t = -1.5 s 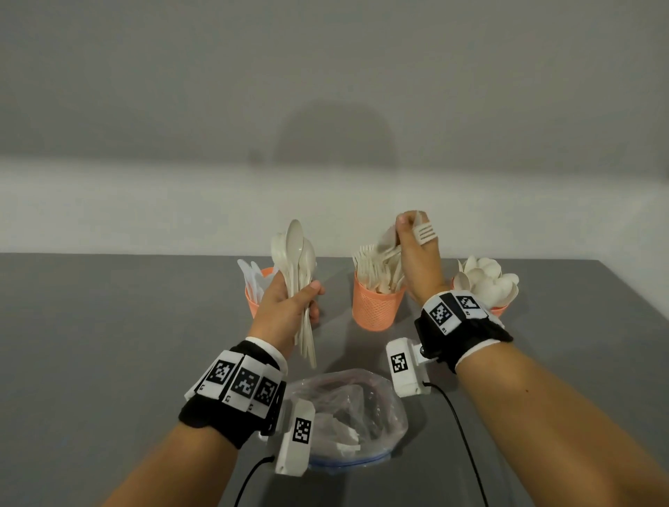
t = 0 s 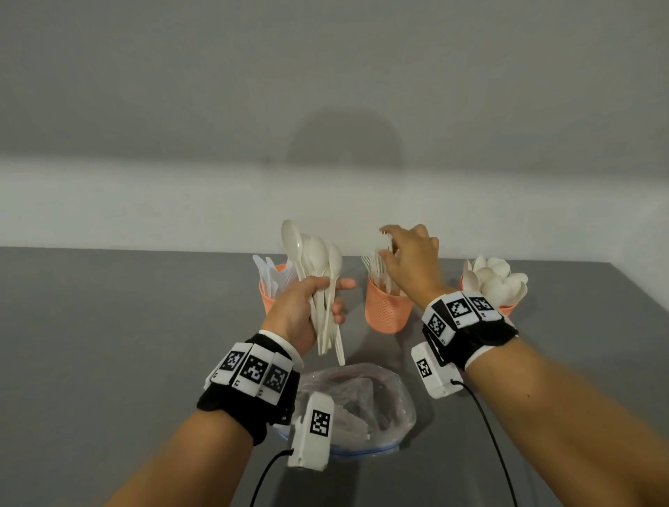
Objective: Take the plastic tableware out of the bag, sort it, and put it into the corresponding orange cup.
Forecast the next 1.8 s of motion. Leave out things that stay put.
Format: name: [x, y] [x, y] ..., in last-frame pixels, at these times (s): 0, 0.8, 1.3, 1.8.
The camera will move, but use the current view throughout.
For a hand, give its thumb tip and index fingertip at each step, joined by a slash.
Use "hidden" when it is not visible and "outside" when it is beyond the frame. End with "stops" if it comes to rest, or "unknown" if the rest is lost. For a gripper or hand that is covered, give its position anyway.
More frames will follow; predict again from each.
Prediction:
bunch of white plastic spoons: [319, 284] [414, 288] [591, 269] [563, 260]
left hand: [327, 280]/[341, 273] [421, 327]/[374, 251] [508, 327]/[469, 276] [526, 309]/[469, 272]
right hand: [383, 246]/[379, 227] [393, 284]/[385, 255] [591, 243]/[600, 216] [572, 221]/[587, 217]

